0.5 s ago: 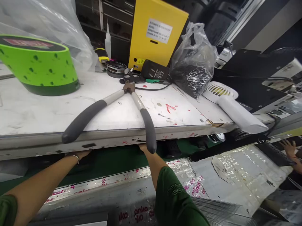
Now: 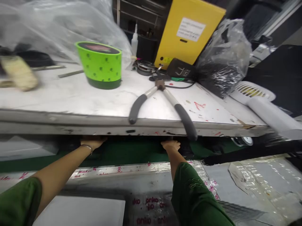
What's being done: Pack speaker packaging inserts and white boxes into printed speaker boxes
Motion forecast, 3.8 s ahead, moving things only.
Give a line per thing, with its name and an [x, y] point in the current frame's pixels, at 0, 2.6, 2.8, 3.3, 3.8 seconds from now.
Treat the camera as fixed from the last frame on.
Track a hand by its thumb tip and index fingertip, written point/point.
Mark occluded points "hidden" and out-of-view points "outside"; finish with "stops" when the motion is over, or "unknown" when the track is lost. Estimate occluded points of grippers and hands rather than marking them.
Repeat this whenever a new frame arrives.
white box tray: [80, 212] hidden hidden hidden outside

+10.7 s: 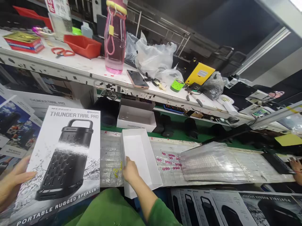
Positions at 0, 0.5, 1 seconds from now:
white box tray: [141, 161] [163, 170] [147, 162]
right hand: [125, 168]/[129, 155] [178, 172]/[176, 156] [177, 178]/[173, 169]

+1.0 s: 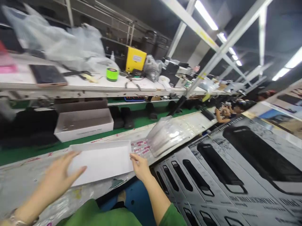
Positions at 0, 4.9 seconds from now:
white box tray: [101, 162] outside
right hand: [134, 160]/[131, 154] [80, 149]/[84, 137]

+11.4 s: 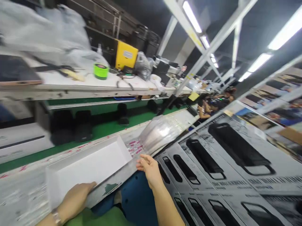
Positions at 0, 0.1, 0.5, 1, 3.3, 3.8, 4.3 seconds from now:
white box tray: [87, 171] [81, 168] [100, 171] stops
clear plastic packaging insert: hidden hidden [168, 127] [174, 130] hidden hidden [71, 172]
black portable speaker: [123, 114] [123, 114] [123, 114] [123, 114] [123, 118] [131, 114] [139, 110]
left hand: [85, 199]/[97, 187] [96, 187]/[103, 179] [181, 142]/[175, 137] [184, 128]/[181, 132] unknown
right hand: [141, 157]/[141, 156] [161, 153]/[162, 151] [180, 136]/[180, 136] [180, 138]/[180, 135] [117, 116]/[127, 110] unknown

